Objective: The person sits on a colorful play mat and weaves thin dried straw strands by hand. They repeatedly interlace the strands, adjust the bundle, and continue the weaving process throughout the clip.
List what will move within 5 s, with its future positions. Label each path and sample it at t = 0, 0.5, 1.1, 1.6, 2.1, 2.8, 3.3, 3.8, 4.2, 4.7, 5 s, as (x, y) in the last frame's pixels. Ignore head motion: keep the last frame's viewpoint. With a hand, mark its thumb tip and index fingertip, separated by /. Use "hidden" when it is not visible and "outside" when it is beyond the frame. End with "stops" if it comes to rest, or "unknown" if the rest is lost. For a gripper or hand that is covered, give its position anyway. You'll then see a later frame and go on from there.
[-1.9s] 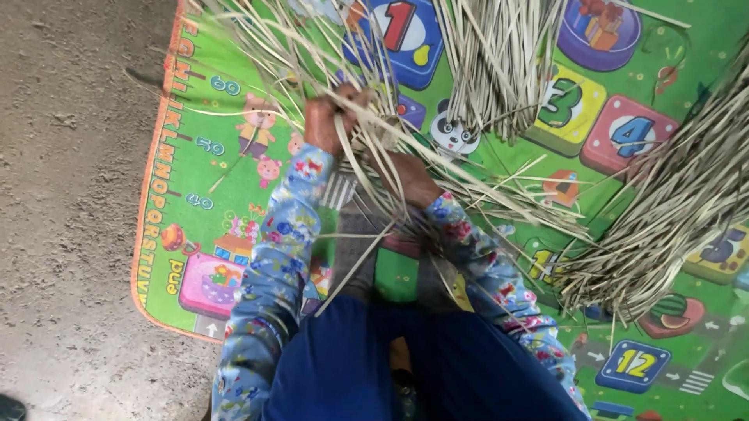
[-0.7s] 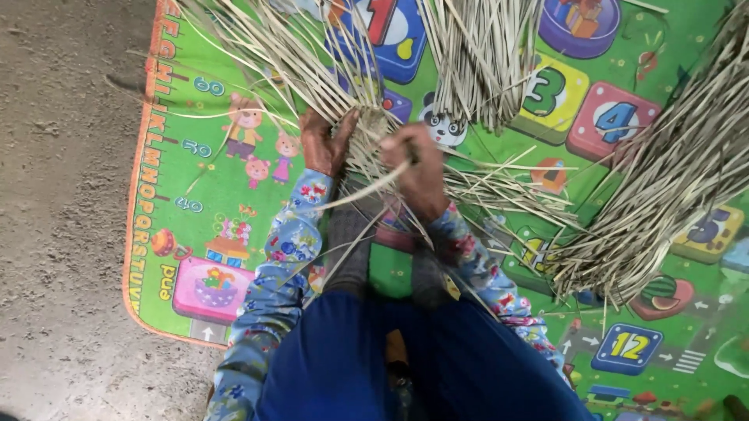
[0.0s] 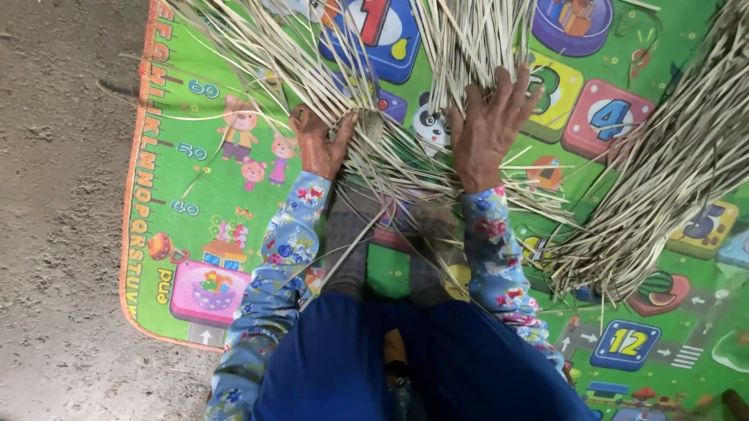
partly woven straw piece: (360, 131) (358, 129) (352, 134) (352, 134) (352, 134) (352, 134) (350, 141) (341, 132) stops
single dried straw strand: hidden hidden (521, 29) (524, 50) (421, 72) (285, 114) (236, 124) (218, 109) (330, 118) (336, 112) (344, 106)
left hand: (353, 114)/(330, 137) (359, 121)/(307, 99) (333, 114)/(328, 112) (407, 149)/(414, 129) (406, 156)/(416, 141) (258, 109)/(265, 111) (292, 150)/(296, 156) (322, 129)/(317, 119) (326, 126)/(323, 125) (321, 127)/(318, 132) (319, 130)/(318, 136)
right hand: (450, 102)/(471, 89) (448, 95)/(460, 109) (503, 108)/(498, 98) (516, 134)/(513, 122) (433, 155)/(431, 147) (433, 133)/(432, 131) (363, 130)/(361, 128) (340, 124)/(346, 125) (361, 105)/(369, 106) (341, 116)/(353, 72) (347, 117)/(349, 82)

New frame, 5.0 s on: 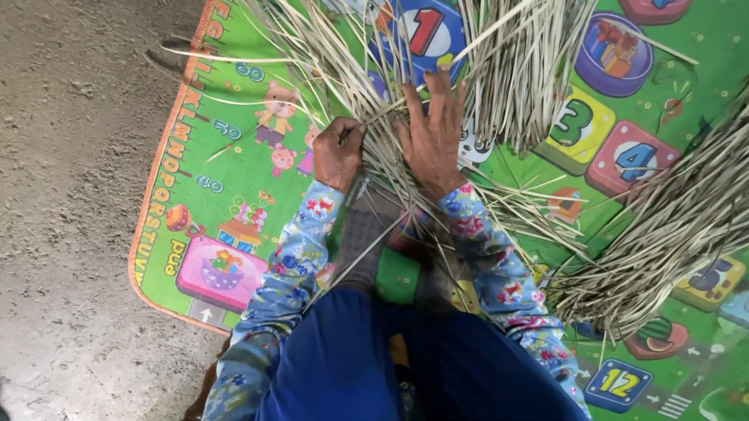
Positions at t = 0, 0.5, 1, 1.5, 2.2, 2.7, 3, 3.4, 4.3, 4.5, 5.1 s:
left hand: (363, 126)/(360, 133) (356, 123)/(360, 127) (365, 132)/(370, 130) (368, 131)/(369, 126) (373, 137)/(373, 135) (378, 129)/(373, 136) (381, 134)/(377, 136) (377, 125)/(376, 119) (382, 124)/(385, 112) (388, 123)/(384, 116) (389, 122)/(383, 116)
right hand: (392, 118)/(404, 85) (376, 143)/(358, 116) (376, 132)/(382, 140) (380, 143)/(374, 135) (379, 125)/(375, 115) (388, 122)/(367, 115) (380, 125)/(374, 113) (398, 139)/(389, 135) (403, 148)/(396, 136) (408, 132)/(400, 121) (402, 114)/(405, 107)

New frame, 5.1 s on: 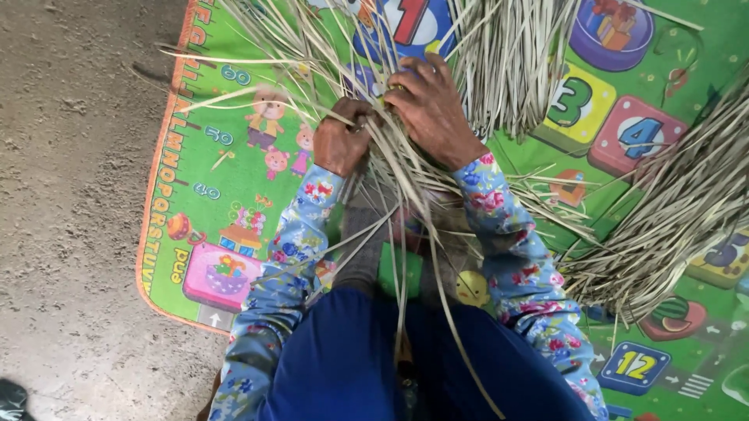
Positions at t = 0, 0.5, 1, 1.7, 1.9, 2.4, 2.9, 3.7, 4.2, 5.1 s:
left hand: (375, 116)/(369, 110) (373, 99)/(367, 108) (389, 103)/(370, 106) (361, 69)/(356, 78) (303, 18)/(296, 21) (375, 121)/(359, 120) (363, 129)/(341, 123) (427, 231)/(409, 223) (360, 152)/(341, 169) (351, 158)/(336, 173)
right hand: (387, 106)/(389, 99) (401, 136)/(407, 138) (421, 139)/(414, 137) (384, 163)/(394, 156) (382, 163)/(397, 143) (376, 167)/(397, 143) (445, 124)/(451, 120) (371, 184)/(409, 123) (499, 126)/(507, 120) (510, 111)/(521, 107)

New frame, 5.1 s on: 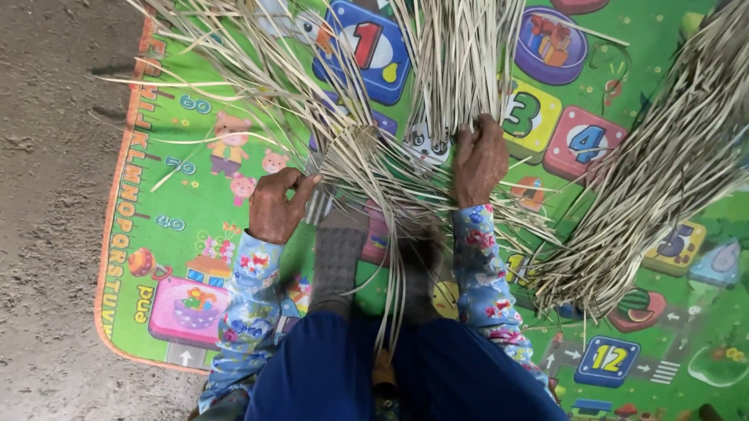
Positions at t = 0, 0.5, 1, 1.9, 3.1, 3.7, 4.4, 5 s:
partly woven straw piece: (351, 150) (351, 150) (351, 150) (351, 150) (351, 150) (341, 151) (340, 147) (336, 146)
single dried straw strand: hidden (498, 49) (399, 82) (389, 91) (295, 141) (282, 152) (323, 132) (320, 131)
left hand: (316, 180)/(302, 195) (351, 185)/(341, 193) (363, 178)/(364, 157) (375, 168)/(380, 163) (277, 141)/(281, 138) (317, 155)/(317, 148) (327, 137)/(325, 135) (316, 133)/(318, 140)
right hand: (465, 126)/(474, 122) (467, 120)/(475, 117) (404, 154)/(401, 147) (388, 165)/(389, 162) (392, 168)/(384, 165) (356, 133)/(358, 132) (344, 127)/(346, 119) (346, 135)/(340, 103)

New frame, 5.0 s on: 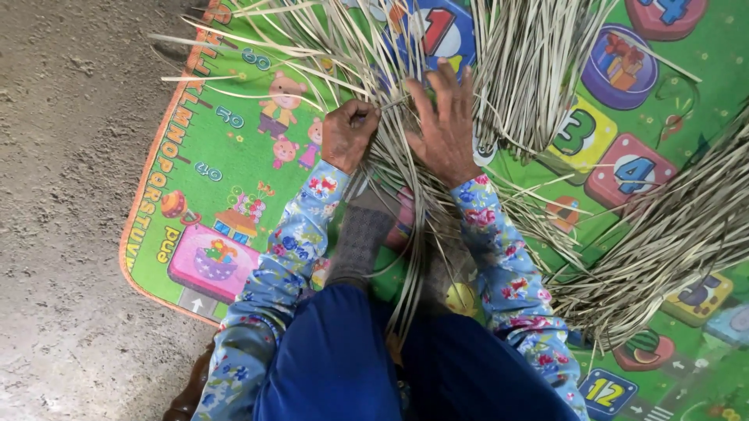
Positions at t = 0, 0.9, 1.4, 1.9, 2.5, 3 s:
left hand: (376, 109)/(377, 116) (378, 115)/(382, 113) (381, 120)/(386, 112) (381, 113)/(380, 110) (382, 121)/(381, 120) (385, 123)/(383, 125)
right hand: (404, 117)/(407, 83) (389, 132)/(378, 123) (388, 113)/(382, 95) (397, 124)/(391, 115) stops

